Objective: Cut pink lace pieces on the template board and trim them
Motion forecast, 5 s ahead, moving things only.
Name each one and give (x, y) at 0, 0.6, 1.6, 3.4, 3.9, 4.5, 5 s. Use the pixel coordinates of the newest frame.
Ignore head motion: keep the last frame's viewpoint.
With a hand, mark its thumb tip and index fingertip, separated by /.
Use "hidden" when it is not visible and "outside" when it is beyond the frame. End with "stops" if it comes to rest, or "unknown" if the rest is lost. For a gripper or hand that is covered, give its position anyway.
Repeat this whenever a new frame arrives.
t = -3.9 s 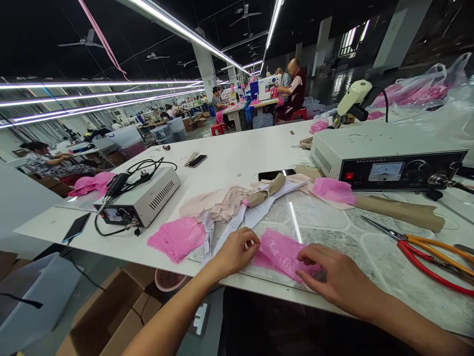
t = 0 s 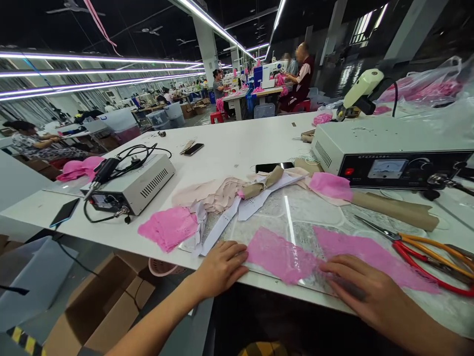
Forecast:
pink lace piece: (281, 256) (283, 253) (271, 252) hidden hidden hidden (286, 243)
slim pink fabric bundle with white paper: hidden hidden hidden (244, 304) (253, 301) (263, 298) (251, 336)
left hand: (247, 269)/(252, 257) (246, 265)/(251, 260) (269, 248)/(274, 239) (209, 355)/(199, 344) outside/(195, 355) (227, 335)/(227, 331) (246, 311)/(249, 307)
right hand: (328, 279)/(317, 272) (305, 280)/(293, 284) (294, 291)/(274, 286) unknown

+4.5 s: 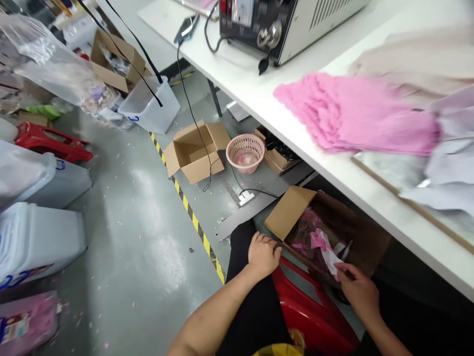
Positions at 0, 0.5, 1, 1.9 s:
slim pink fabric bundle with white paper: (327, 251) (313, 273) (326, 275) (341, 343)
left hand: (284, 248)/(283, 244) (317, 253)/(316, 250) (318, 251)/(322, 250) (357, 349)/(330, 302)
right hand: (334, 263)/(337, 266) (333, 308)/(323, 299) (339, 296)/(334, 296) outside

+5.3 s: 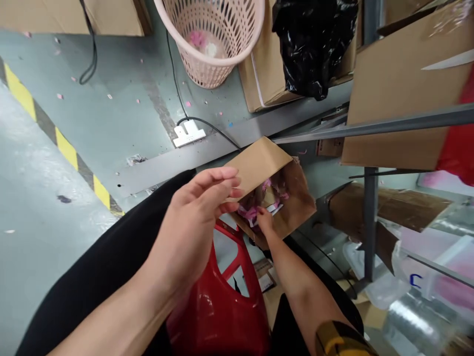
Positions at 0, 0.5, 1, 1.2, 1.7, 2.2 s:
pink fabric bundle wrapped in brown paper: hidden hidden hidden (269, 203) (250, 229) (254, 276)
left hand: (235, 180)/(235, 173) (238, 184)/(235, 177) (256, 215)/(252, 212) (261, 226)/(252, 214) (245, 204)/(244, 213) (248, 237)/(251, 236)

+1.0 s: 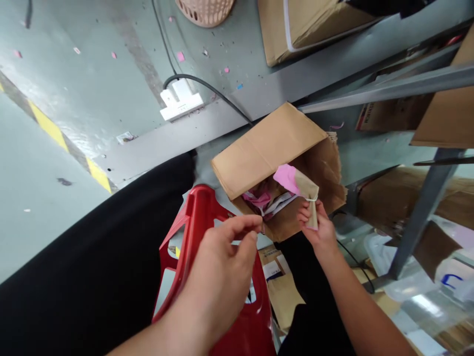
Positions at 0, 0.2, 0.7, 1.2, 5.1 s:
pink fabric bundle wrapped in brown paper: hidden (284, 201) (253, 251) (251, 354) hidden
left hand: (264, 234)/(259, 224) (270, 244)/(259, 222) (248, 215)/(246, 225) (244, 296)/(251, 282) unknown

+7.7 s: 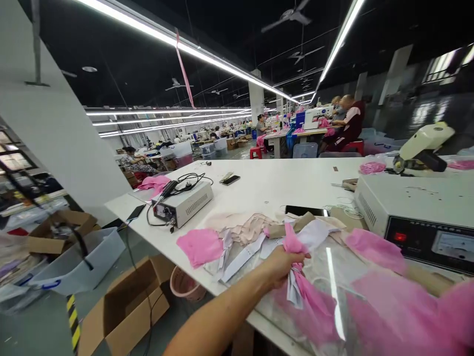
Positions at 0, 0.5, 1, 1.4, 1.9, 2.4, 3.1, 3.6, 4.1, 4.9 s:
tied pink fabric bundle with white label: (302, 272) (346, 244) stops
left hand: (316, 256)/(309, 259) (355, 247)/(353, 227) (361, 352)/(350, 343) outside (351, 343)/(344, 341) (341, 332)/(340, 329) (350, 331)/(339, 332) (363, 338)/(349, 337) (348, 339)/(346, 346) (353, 327)/(338, 323)

